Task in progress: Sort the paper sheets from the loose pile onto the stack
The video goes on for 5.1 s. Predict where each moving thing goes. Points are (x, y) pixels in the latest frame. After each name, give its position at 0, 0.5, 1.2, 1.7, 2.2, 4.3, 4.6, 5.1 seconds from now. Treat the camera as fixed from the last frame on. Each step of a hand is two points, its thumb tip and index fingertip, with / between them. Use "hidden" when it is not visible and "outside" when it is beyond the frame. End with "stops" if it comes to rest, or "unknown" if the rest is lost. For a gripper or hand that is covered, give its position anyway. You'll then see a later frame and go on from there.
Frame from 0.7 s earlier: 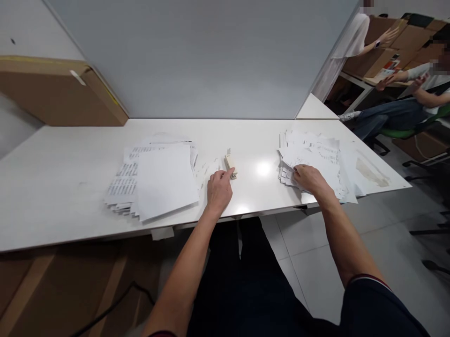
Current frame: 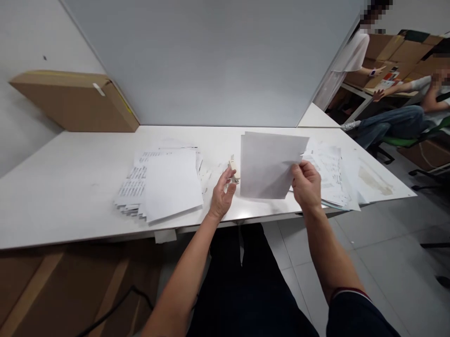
white paper sheets: (269, 166) (253, 173) (264, 166) (259, 183) (266, 193) (169, 182) stops
left hand: (234, 183)/(231, 168) (230, 182)/(229, 175) (224, 182)/(221, 170) (235, 189)/(237, 178) (222, 180)/(224, 172) unknown
right hand: (296, 164)/(290, 164) (269, 174)/(268, 171) (283, 164)/(282, 166) (271, 176)/(271, 180) (277, 178)/(276, 182) (200, 164)/(203, 159) (263, 171)/(261, 167) (295, 179)/(296, 184)

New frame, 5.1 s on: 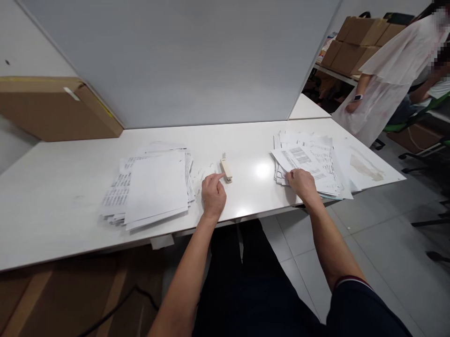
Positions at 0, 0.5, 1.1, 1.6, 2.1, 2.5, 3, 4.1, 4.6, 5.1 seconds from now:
white printed sheet: (304, 167) (250, 171) (236, 189) (229, 193) (232, 194) (231, 177) (237, 173) (232, 176) (234, 191) (231, 185)
white printed sheet: hidden (307, 170) (307, 170) (287, 142) (237, 189) (240, 173) (242, 178) (240, 172) (241, 184) (238, 180)
left hand: (218, 183)/(225, 174) (227, 181)/(230, 174) (228, 182)/(228, 176) (227, 182)/(229, 178) (225, 179)/(230, 178) (220, 177)/(223, 170) (219, 176)/(221, 174) (215, 175)/(218, 178) (230, 192)/(226, 177) (227, 188)/(229, 181)
right hand: (288, 173)/(290, 179) (277, 180)/(272, 186) (279, 163)/(283, 162) (315, 145)/(306, 147) (256, 169)/(254, 173) (259, 172)/(258, 171) (255, 174)/(252, 168) (256, 177)/(253, 172) (260, 178)/(263, 183) (259, 177)/(263, 181)

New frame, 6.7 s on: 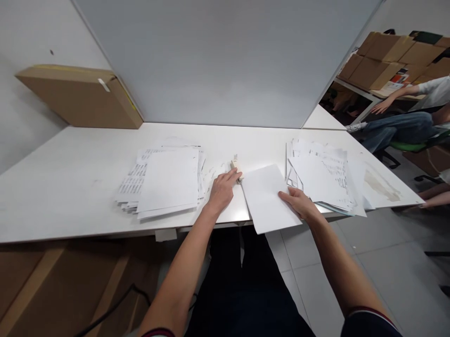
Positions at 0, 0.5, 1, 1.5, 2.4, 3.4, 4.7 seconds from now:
white printed sheet: (269, 198) (224, 190) (172, 181) stops
white printed sheet: (317, 178) (317, 178) (317, 178) (320, 174) (248, 182) (246, 187) (259, 165)
white printed sheet: hidden hidden hidden hidden (327, 178) (312, 143) (258, 165)

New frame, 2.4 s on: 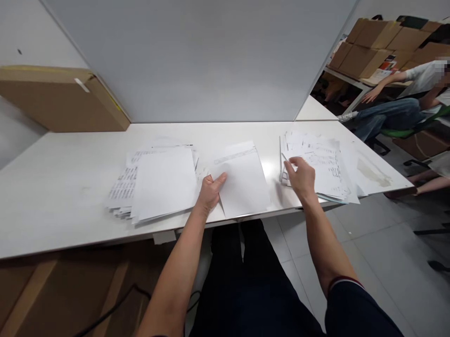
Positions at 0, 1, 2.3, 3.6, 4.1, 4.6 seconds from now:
white printed sheet: (240, 180) (239, 184) (251, 161) (247, 183) (261, 191) (264, 206)
white printed sheet: (320, 169) (303, 135) (251, 161) (247, 183) (261, 191) (265, 205)
left hand: (227, 175)/(229, 173) (229, 175)/(230, 171) (223, 170)/(224, 165) (233, 188)/(236, 185) (224, 169)/(226, 167) (220, 178)/(227, 167)
right hand: (285, 164)/(287, 164) (322, 155)/(315, 153) (264, 170)/(260, 165) (272, 181)/(271, 186) (277, 183)/(278, 187) (274, 197)/(273, 198)

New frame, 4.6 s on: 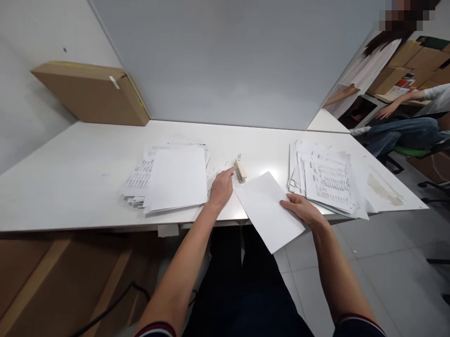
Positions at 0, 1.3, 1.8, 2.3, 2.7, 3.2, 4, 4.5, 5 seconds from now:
white printed sheet: (271, 210) (270, 198) (200, 173) hidden hidden hidden hidden hidden hidden
white printed sheet: (271, 210) (270, 198) (200, 173) (178, 178) stops
white printed sheet: (330, 179) (330, 179) (330, 179) (330, 179) (330, 179) (321, 177) (264, 184) (256, 186) (241, 193)
white sheet with printed table: hidden hidden hidden hidden hidden hidden (327, 178) (321, 176) (267, 182)
right hand: (281, 202)/(279, 204) (285, 195)/(283, 196) (220, 167)/(218, 173) (214, 170)/(214, 169) (298, 174)/(310, 171) (313, 177)/(310, 179) (287, 179)/(283, 186) (309, 174)/(306, 178) (288, 168)/(285, 175)

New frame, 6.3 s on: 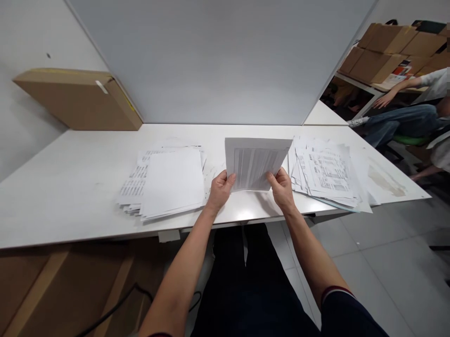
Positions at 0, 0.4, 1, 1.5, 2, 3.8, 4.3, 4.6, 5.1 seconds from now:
white sheet with printed table: (255, 164) (259, 159) (261, 183) (277, 190) (275, 198) (175, 183) stops
white printed sheet: (328, 169) (328, 169) (328, 169) (328, 169) (328, 169) (328, 169) (328, 169) (323, 169) (250, 189)
left hand: (237, 176)/(237, 180) (236, 176)/(232, 165) (243, 184)/(244, 181) (237, 177)/(238, 180) (231, 180)/(238, 170) (236, 182)/(241, 173) (234, 183)/(243, 172) (234, 183)/(243, 172) (238, 178)/(242, 173)
right hand: (269, 173)/(266, 169) (282, 164)/(280, 165) (284, 179)/(282, 183) (294, 182)/(298, 188) (284, 189)/(282, 193) (221, 162)/(223, 158) (303, 175)/(313, 174) (312, 173)/(310, 177) (281, 187)/(276, 192)

